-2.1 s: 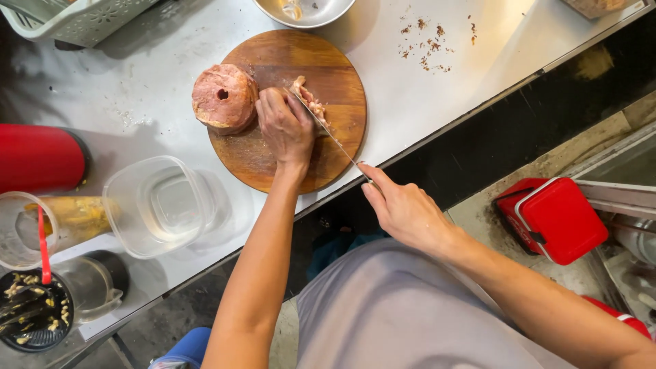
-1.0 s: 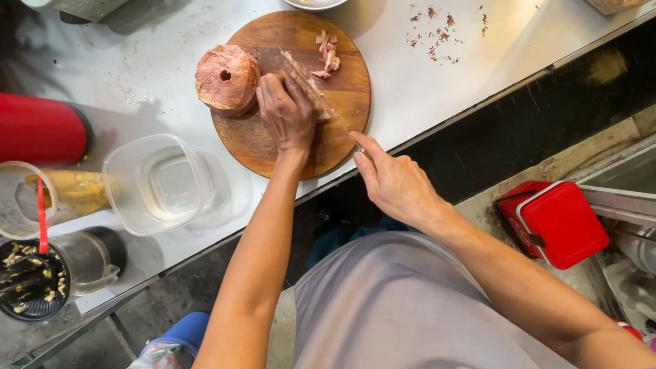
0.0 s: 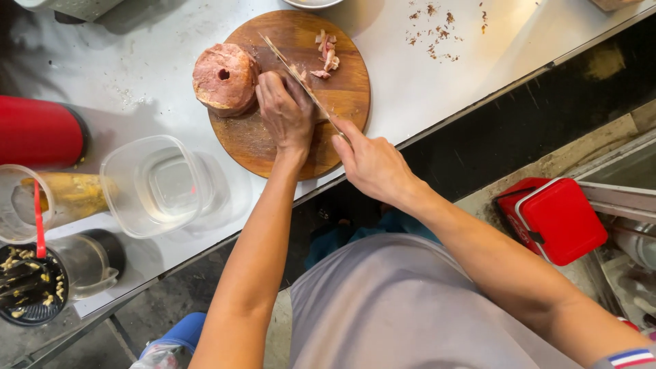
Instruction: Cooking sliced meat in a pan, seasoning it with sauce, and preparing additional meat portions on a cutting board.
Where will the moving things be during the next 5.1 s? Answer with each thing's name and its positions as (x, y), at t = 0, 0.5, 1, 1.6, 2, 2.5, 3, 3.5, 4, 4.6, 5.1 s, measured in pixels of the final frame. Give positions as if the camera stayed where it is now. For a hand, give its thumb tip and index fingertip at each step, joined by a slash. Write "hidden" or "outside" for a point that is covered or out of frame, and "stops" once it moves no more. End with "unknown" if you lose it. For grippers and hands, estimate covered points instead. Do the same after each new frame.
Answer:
kitchen knife: (306, 90) (313, 100) (329, 117) (316, 103) (326, 119) (327, 120) (314, 103) (307, 95) (336, 83) (349, 75) (332, 93)
small slab of meat: (314, 108) (314, 112) (317, 111) (312, 105) (313, 112) (315, 112) (315, 112) (315, 115) (301, 101) (315, 106) (302, 101)
left hand: (290, 76)/(283, 84) (288, 81)/(284, 86) (287, 81)/(283, 88) (285, 78)/(281, 88) (284, 79)/(280, 86) (286, 80)/(282, 87) (287, 82)/(283, 89) (286, 81)/(282, 89) (306, 98)/(295, 103) (319, 78)/(313, 68) (276, 73)/(273, 72)
right hand: (342, 147)/(343, 125) (345, 149)/(342, 131) (360, 167)/(356, 145) (353, 156)/(351, 132) (362, 176)/(358, 151) (356, 168)/(352, 144) (349, 157)/(347, 136) (340, 147)/(339, 126) (368, 129)/(362, 112) (382, 123)/(377, 109) (365, 142)/(362, 122)

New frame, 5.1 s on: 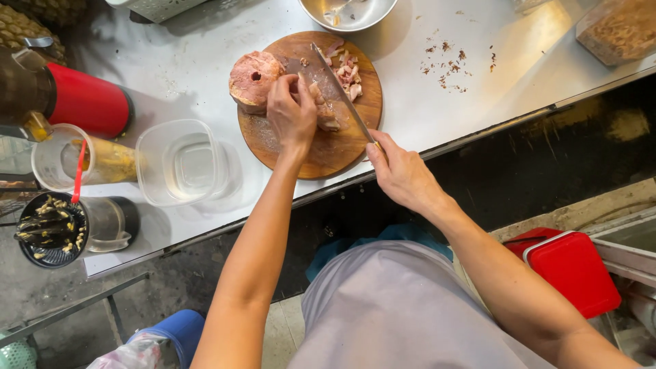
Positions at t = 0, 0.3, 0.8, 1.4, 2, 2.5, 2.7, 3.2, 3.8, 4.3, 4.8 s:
kitchen knife: (346, 100) (328, 112) (329, 115) (338, 127) (331, 117) (333, 112) (328, 113) (333, 123) (328, 112) stops
small slab of meat: (321, 108) (323, 112) (326, 115) (330, 119) (328, 118) (329, 115) (327, 118) (328, 119) hidden hidden hidden
left hand: (302, 80)/(299, 79) (308, 88)/(305, 93) (311, 88)/(306, 93) (312, 91)/(306, 96) stops
right hand: (369, 147)/(370, 131) (351, 165)/(354, 144) (350, 168)/(354, 148) (356, 177)/(359, 158) (353, 168)/(355, 150) (357, 161)/(361, 143) (349, 167)/(353, 148) (351, 169)/(354, 151) (348, 162)/(352, 145) (354, 162)/(356, 144) (356, 166)/(360, 147)

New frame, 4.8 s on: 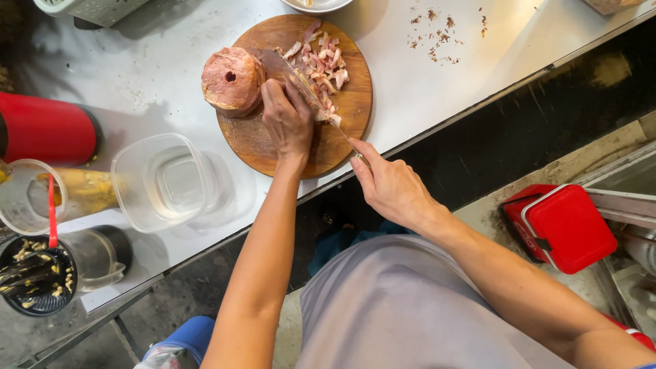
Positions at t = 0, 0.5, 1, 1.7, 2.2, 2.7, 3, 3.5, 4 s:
kitchen knife: (320, 107) (317, 110) (304, 92) (310, 105) (329, 101) (324, 123) (320, 117) (323, 118) (309, 104)
right hand: (354, 160)/(354, 137) (347, 163)/(347, 139) (333, 144)/(333, 123) (343, 158)/(343, 139) (360, 154)/(360, 134) (351, 171)/(349, 147) (345, 165)/(345, 142) (348, 163)/(348, 143) (339, 155)/(339, 136)

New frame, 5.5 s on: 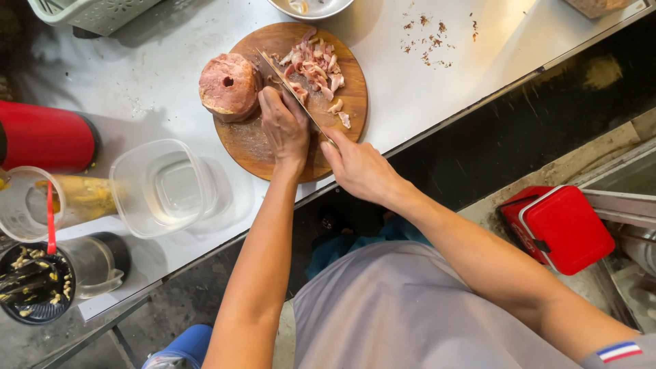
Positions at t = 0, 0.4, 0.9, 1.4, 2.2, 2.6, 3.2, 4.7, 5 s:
kitchen knife: (301, 104) (307, 112) (331, 108) (315, 126) (302, 106) (306, 114) (328, 109) (313, 120) (324, 133)
right hand: (328, 150)/(329, 132) (337, 159)/(336, 141) (360, 161)/(357, 146) (343, 173)/(342, 150) (329, 154)/(330, 136) (333, 158)/(332, 142) (357, 163)/(357, 146) (340, 162)/(338, 145) (352, 170)/(349, 152)

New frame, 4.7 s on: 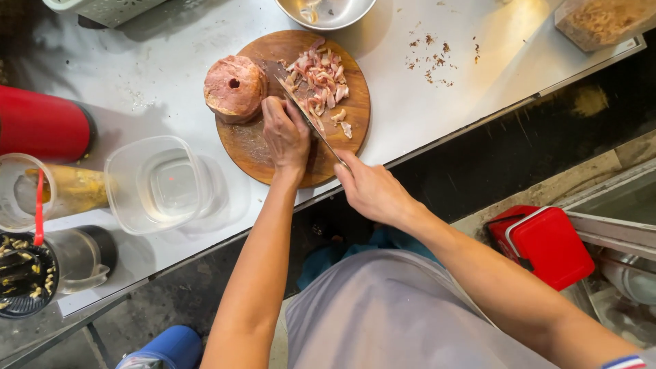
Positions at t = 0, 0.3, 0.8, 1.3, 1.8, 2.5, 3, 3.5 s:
kitchen knife: (314, 126) (324, 140) (308, 122) (300, 111) (307, 122) (310, 125) (310, 122) (303, 115)
right hand: (338, 169)/(336, 153) (348, 178)/(346, 160) (340, 171)/(337, 151) (333, 162)/(332, 144) (336, 167)/(333, 152) (340, 169)/(338, 151) (340, 172)/(337, 153) (334, 166)/(333, 147)

